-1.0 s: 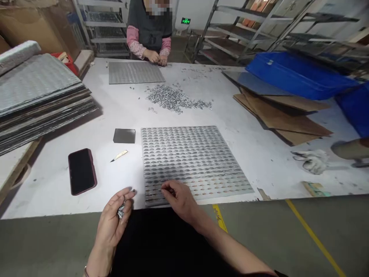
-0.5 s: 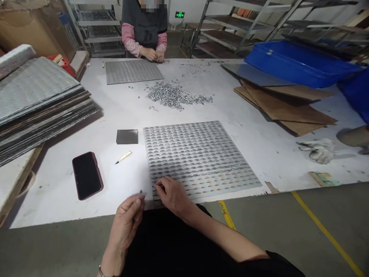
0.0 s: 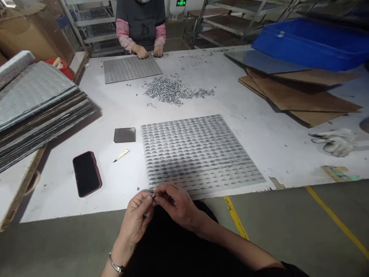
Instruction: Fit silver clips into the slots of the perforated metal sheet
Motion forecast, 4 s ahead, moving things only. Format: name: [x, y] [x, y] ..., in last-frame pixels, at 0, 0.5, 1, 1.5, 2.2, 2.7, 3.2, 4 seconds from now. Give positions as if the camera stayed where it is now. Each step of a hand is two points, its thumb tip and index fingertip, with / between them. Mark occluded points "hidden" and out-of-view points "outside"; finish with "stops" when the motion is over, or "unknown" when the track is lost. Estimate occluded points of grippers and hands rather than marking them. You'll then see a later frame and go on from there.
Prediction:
handful of silver clips: [146, 213] [137, 206] [147, 207] [159, 210] [153, 207] [149, 205] [167, 208] [169, 200]
left hand: [152, 196]/[153, 201] [141, 189]/[144, 189] [147, 190]/[154, 191] [154, 186]/[165, 187] [166, 192]/[165, 193] [152, 187]/[156, 191] [163, 185]/[170, 184] [178, 199]/[176, 204]
right hand: [159, 197]/[157, 195] [165, 180]/[165, 184] [164, 183]/[164, 176] [163, 206]/[159, 207] [175, 189]/[175, 192] [173, 180]/[171, 176] [171, 203]/[167, 203] [181, 194]/[180, 197]

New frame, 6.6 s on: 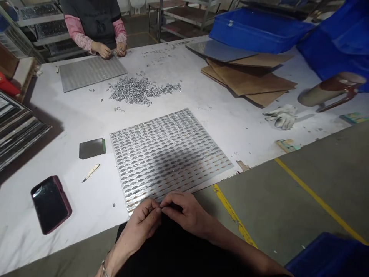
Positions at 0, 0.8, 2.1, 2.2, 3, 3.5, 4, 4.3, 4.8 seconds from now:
handful of silver clips: hidden [148, 217] [151, 219] [150, 217] [166, 219] [162, 214] [159, 208] [166, 215] hidden
left hand: [159, 206]/[158, 217] [152, 201]/[154, 201] [156, 197]/[161, 201] [153, 196]/[160, 204] [169, 199]/[174, 206] [164, 193]/[165, 202] [152, 185]/[166, 184] [159, 189]/[174, 189] [169, 197]/[171, 208]
right hand: [165, 206]/[164, 208] [167, 177]/[166, 180] [174, 175]/[172, 177] [172, 174]/[171, 177] [174, 205]/[174, 209] [182, 174]/[180, 176] [178, 185]/[173, 181] [172, 207]/[170, 210] [182, 194]/[179, 193]

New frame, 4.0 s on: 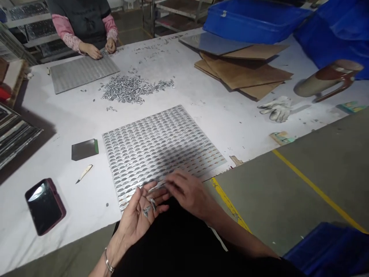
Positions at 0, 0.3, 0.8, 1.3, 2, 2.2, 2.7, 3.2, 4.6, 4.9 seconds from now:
handful of silver clips: [148, 208] [155, 214] hidden hidden hidden [156, 203] hidden hidden hidden hidden
left hand: [141, 185]/[156, 184] [149, 189]/[163, 188] [158, 196]/[160, 206] [157, 198]/[154, 200] [154, 187]/[161, 188] [156, 186]/[163, 181] [166, 192]/[168, 195] [165, 190]/[166, 192] [171, 192]/[167, 197] [170, 190]/[167, 197]
right hand: [168, 183]/[164, 180] [162, 206]/[160, 208] [170, 192]/[168, 191] [178, 168]/[176, 170] [176, 180]/[173, 179] [169, 196]/[164, 197] [170, 193]/[168, 198] [182, 183]/[177, 182] [174, 192]/[174, 196] [180, 194]/[175, 191]

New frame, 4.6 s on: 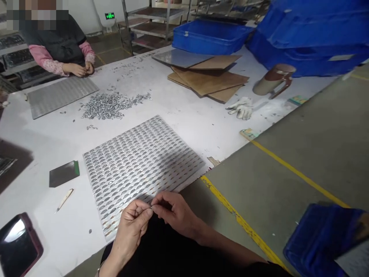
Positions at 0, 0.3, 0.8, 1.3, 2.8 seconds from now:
left hand: [151, 207]/[148, 214] [149, 205]/[149, 213] [138, 202]/[140, 212] [142, 203]/[141, 212] [130, 197]/[137, 201]
right hand: [153, 207]/[154, 211] [160, 208]/[155, 205] [172, 169]/[171, 173] [169, 170]/[166, 169] [162, 173]/[164, 177]

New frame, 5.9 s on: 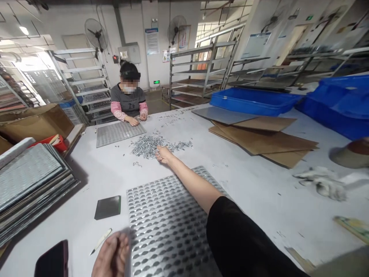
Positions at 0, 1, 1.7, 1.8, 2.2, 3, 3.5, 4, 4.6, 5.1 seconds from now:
right hand: [149, 150]/[151, 149] outside/[244, 275] [253, 241]/[251, 240] [256, 253]/[253, 252] outside [260, 241]/[258, 232] outside [268, 231]/[264, 233] outside outside

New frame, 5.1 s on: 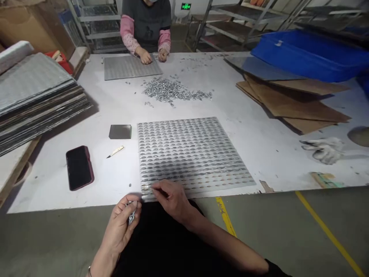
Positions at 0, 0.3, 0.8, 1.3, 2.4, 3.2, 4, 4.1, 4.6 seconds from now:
handful of silver clips: [131, 216] [122, 216] [128, 214] [140, 209] [125, 211] [146, 209] [139, 214] [142, 213] [151, 209]
left hand: [138, 201]/[137, 198] [128, 200]/[128, 199] [133, 199]/[136, 195] [148, 199]/[148, 207] [132, 194]/[133, 198] [153, 197]/[154, 202] [147, 196]/[150, 198] [150, 197]/[152, 195] [161, 195]/[164, 194]
right hand: [155, 191]/[150, 191] [148, 186]/[143, 187] [146, 188]/[144, 191] [153, 204]/[153, 207] [146, 179]/[148, 183] [161, 195]/[160, 197] [163, 184]/[163, 183] [165, 188]/[164, 188] [177, 184]/[174, 185]

